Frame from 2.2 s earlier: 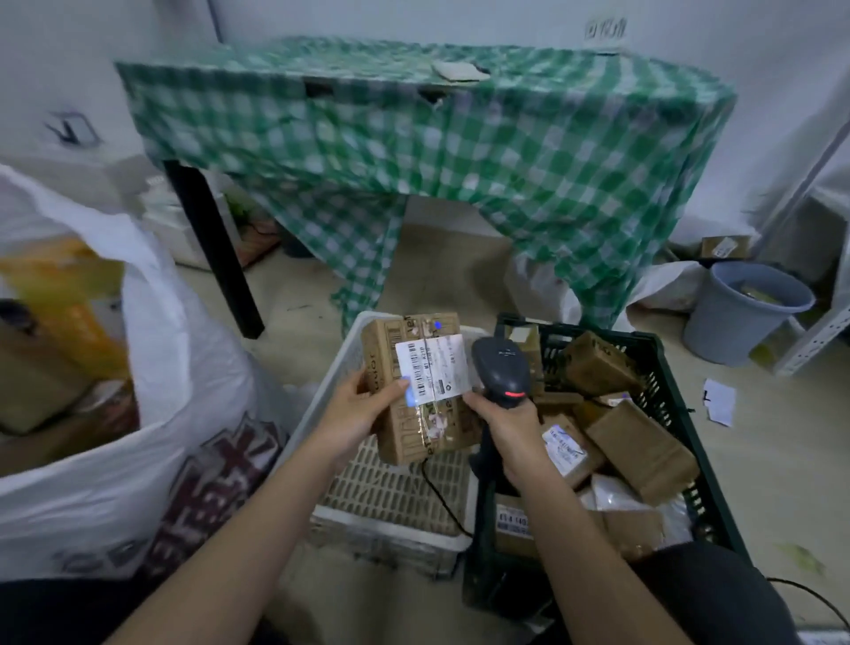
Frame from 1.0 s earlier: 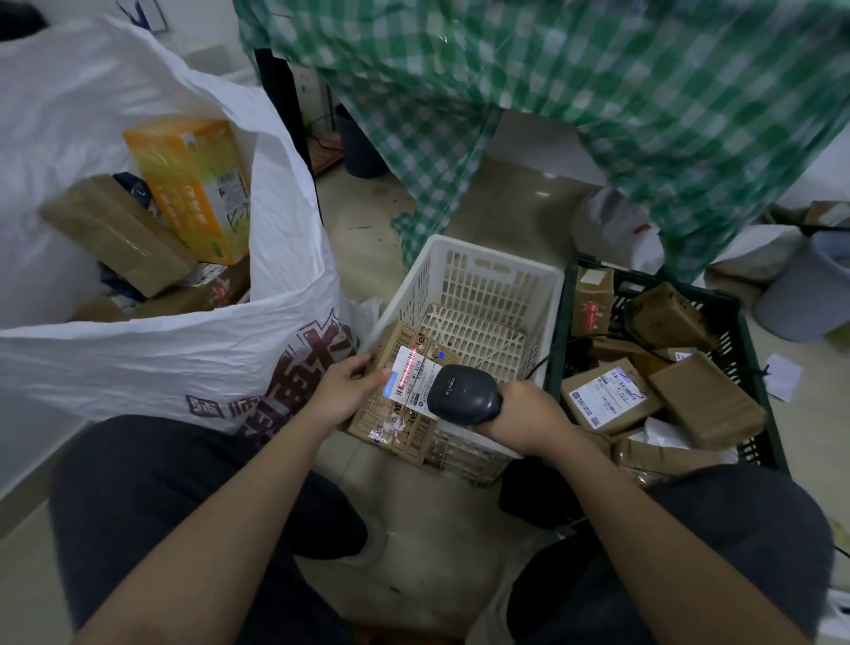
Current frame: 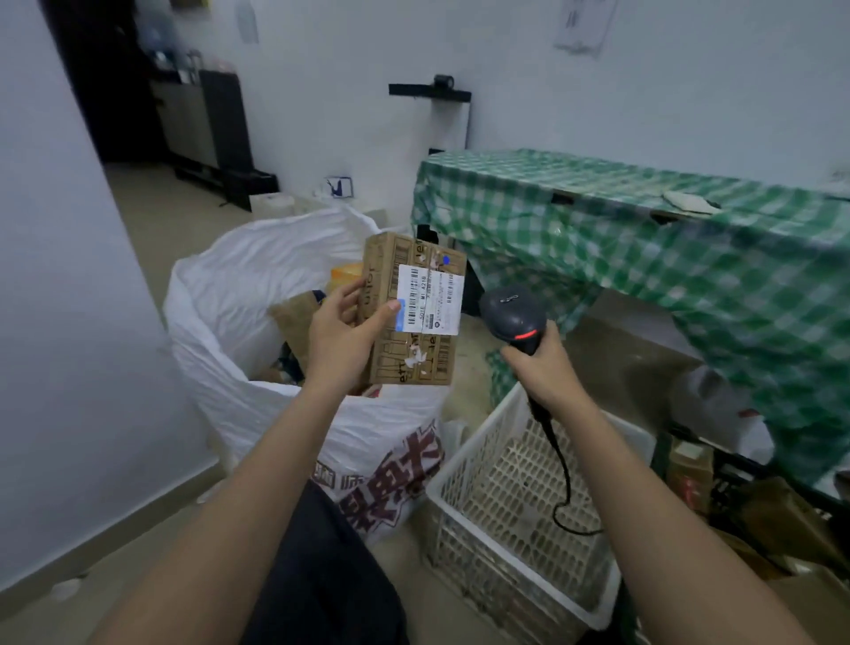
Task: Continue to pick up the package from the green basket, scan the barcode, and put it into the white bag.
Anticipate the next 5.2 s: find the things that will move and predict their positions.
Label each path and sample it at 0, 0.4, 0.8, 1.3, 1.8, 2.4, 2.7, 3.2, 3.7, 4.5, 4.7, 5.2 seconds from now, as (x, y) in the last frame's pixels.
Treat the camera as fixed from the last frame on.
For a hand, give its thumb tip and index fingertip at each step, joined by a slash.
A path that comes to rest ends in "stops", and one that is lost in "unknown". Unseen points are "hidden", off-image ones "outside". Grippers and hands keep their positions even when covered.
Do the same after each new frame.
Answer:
black handheld barcode scanner: (515, 323) (486, 304) (633, 398) (793, 555) outside outside outside (659, 456) (551, 475) (557, 506) (569, 512) (550, 501)
flat printed John Jeff cardboard box: (414, 310) (348, 370) (346, 385) stops
small taped cardboard box: outside outside outside outside outside outside (749, 584) (561, 467) (491, 502) (492, 531) (497, 528) (493, 544)
left hand: (395, 302)/(369, 279) (347, 289)/(330, 277) (537, 346)/(540, 333) (681, 527)/(677, 515) outside/(750, 643) outside/(776, 633) (738, 584)/(698, 536) (551, 501)/(520, 446) (478, 554)/(471, 492) (472, 535)/(464, 507) (478, 534)/(459, 520) (477, 533)/(458, 508)
right hand: (499, 347)/(519, 327) (478, 323)/(488, 305) (619, 414)/(627, 401) (772, 567)/(772, 565) outside outside (840, 615)/(848, 608) (631, 462)/(639, 464) (509, 491)/(537, 486) (523, 531)/(548, 526) (522, 525)/(555, 522) (526, 521)/(538, 524)

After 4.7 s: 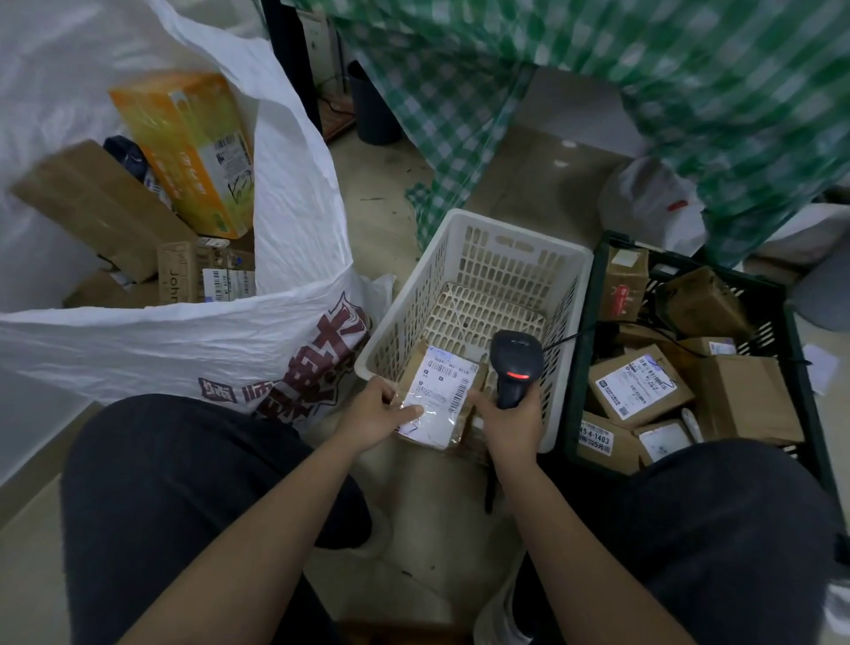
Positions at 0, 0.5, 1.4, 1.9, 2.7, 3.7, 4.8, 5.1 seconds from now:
black handheld barcode scanner: (515, 364) (494, 357) (491, 402) (524, 296) (344, 7) (763, 338) (730, 368) (741, 373)
small taped cardboard box: (440, 396) (438, 412) (428, 377) (427, 338) (146, 171) (235, 315) stops
wide cardboard box with large white label: (639, 386) (639, 386) (639, 386) (639, 386) (639, 386) (639, 386) (643, 393) (656, 390)
left hand: (420, 408)/(397, 398) (418, 409)/(394, 385) (414, 386)/(385, 353) (404, 347)/(370, 306) (55, 129)/(11, 98) (632, 326)/(615, 307) (664, 386)/(639, 363) (672, 391)/(660, 360)
right hand: (466, 389)/(502, 378) (470, 384)/(483, 383) (493, 426)/(486, 448) (512, 329)/(509, 336) (331, 54)/(345, 65) (747, 356)/(732, 366) (722, 375)/(707, 378) (734, 379)/(716, 385)

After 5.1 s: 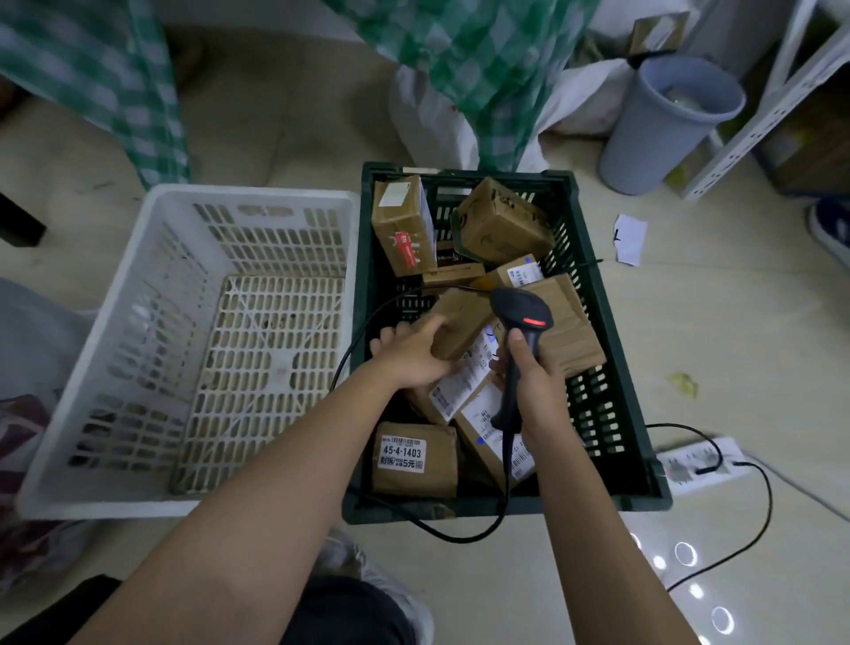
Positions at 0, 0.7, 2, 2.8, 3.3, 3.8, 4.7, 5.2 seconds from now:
black handheld barcode scanner: (521, 319) (178, 251) (77, 304) hidden outside (9, 259) (477, 190) (490, 200)
wide cardboard box with large white label: (454, 356) (153, 327) (87, 310) hidden outside outside stops
cardboard box with red logo and white sticker: (404, 225) (404, 225) (404, 225) (404, 225) (404, 225) (404, 225) (404, 219) (420, 212)
left hand: (464, 359)/(449, 320) (139, 385)/(58, 331) (15, 383)/outside unknown
right hand: (512, 332)/(502, 338) (158, 296)/(176, 308) (63, 355)/(98, 384) unknown

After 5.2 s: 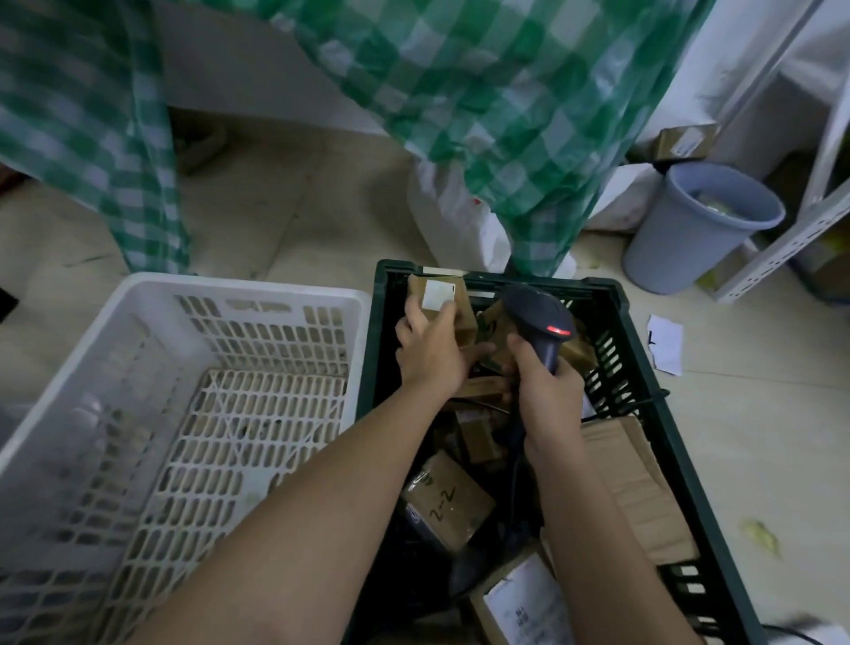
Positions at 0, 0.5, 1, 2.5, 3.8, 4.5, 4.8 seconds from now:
black handheld barcode scanner: (538, 323) (549, 343) (541, 342) outside hidden hidden hidden
cardboard box with red logo and white sticker: (441, 317) (453, 324) (447, 323) (94, 476) hidden hidden hidden
left hand: (489, 339)/(459, 318) (478, 346)/(445, 303) (486, 323)/(441, 306) outside unknown
right hand: (509, 335)/(510, 353) (518, 354)/(519, 367) (513, 349)/(514, 367) outside unknown

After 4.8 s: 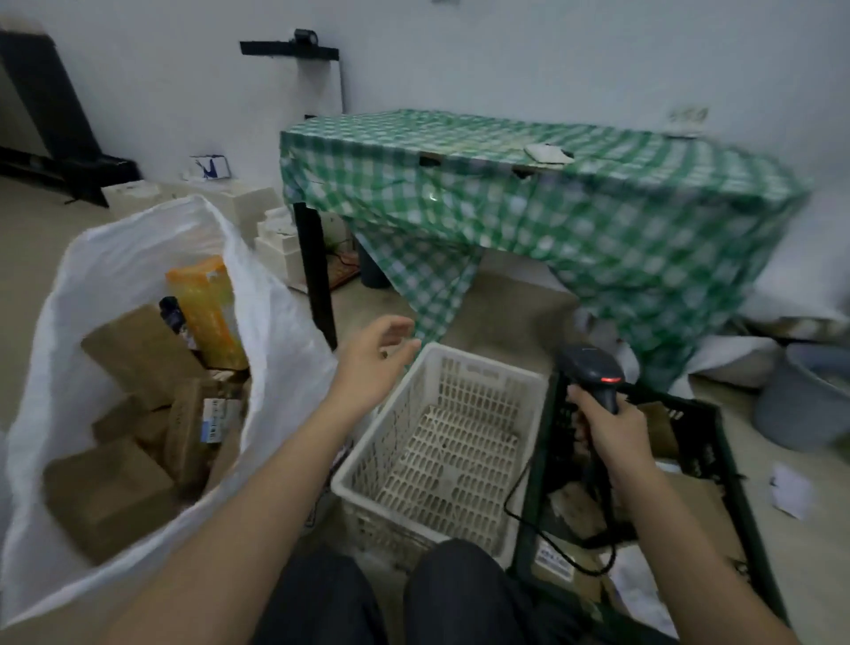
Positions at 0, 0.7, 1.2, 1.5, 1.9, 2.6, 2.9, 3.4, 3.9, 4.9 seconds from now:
black handheld barcode scanner: (594, 376) (715, 496) (687, 507) (685, 510) (695, 485) (518, 385) (491, 390) (467, 435) (467, 439) (359, 313)
cardboard box with 45-4-1403 sticker: (567, 568) (567, 568) (574, 574) (576, 574) (605, 526) (457, 406) (441, 413) (426, 426) (425, 427) (138, 318)
left hand: (419, 337)/(414, 324) (612, 540)/(612, 522) (587, 536)/(585, 520) (602, 589)/(598, 537) (623, 525)/(610, 480) (431, 396)/(410, 383) (419, 401)/(396, 392) (408, 403)/(403, 395) (405, 402)/(394, 395) (105, 305)/(36, 287)
right hand: (572, 389)/(578, 409) (694, 507)/(700, 524) (666, 517)/(667, 533) (664, 518)/(664, 534) (670, 494)/(671, 513) (500, 394)/(502, 412) (477, 405)/(478, 425) (476, 460)/(490, 456) (479, 464)/(492, 460) (345, 335)/(360, 345)

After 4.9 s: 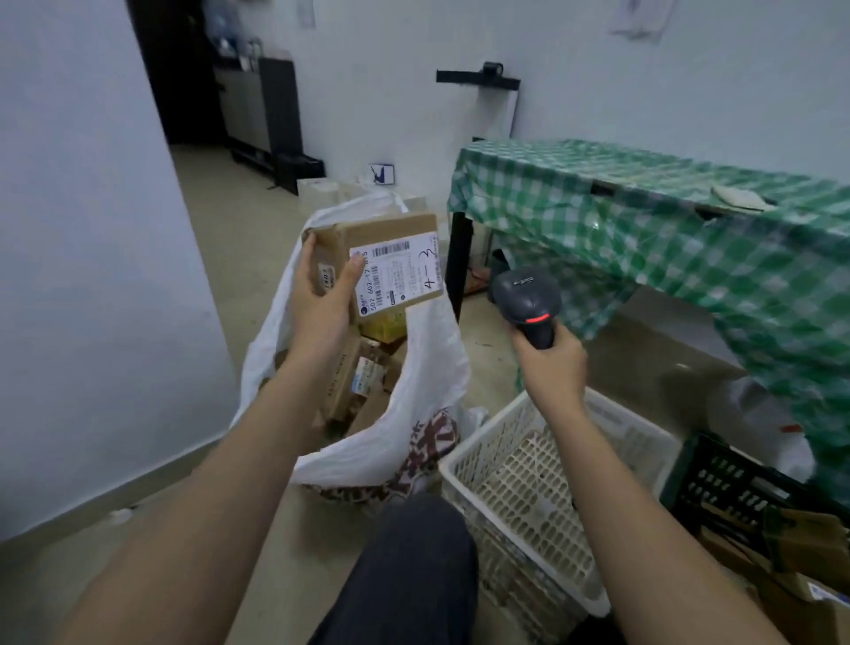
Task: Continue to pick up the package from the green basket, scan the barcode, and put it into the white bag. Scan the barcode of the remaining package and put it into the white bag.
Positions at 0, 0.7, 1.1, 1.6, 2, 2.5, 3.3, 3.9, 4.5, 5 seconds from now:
black handheld barcode scanner: (527, 306) (459, 293) (451, 291) (493, 209) (521, 267) (662, 337) (708, 445) (728, 457) (693, 440) (611, 416)
cardboard box with 45-4-1403 sticker: (376, 267) (393, 284) (393, 284) (393, 284) (393, 284) hidden hidden hidden hidden hidden
P&G cardboard box with green tape: (810, 543) (810, 543) (810, 543) (810, 543) (810, 543) (810, 543) (810, 543) (806, 536) (799, 486) (661, 499)
large white woven sack with red print: (359, 359) (359, 364) (362, 369) (401, 349) (402, 372) (369, 377) stops
left hand: (360, 253)/(315, 233) (385, 315)/(387, 314) (292, 323)/(266, 315) (298, 208)/(299, 220) (340, 262)/(310, 262) (509, 295)/(498, 280) (690, 472)/(693, 460) (717, 473)/(712, 466) (685, 460)/(685, 454) (607, 442)/(605, 436)
right hand: (510, 322)/(521, 335) (433, 307)/(452, 320) (440, 317)/(451, 311) (487, 241)/(494, 231) (507, 296)/(519, 291) (635, 355)/(646, 363) (721, 492)/(718, 470) (742, 509)/(819, 509) (764, 482)/outside (655, 545)/(737, 494)

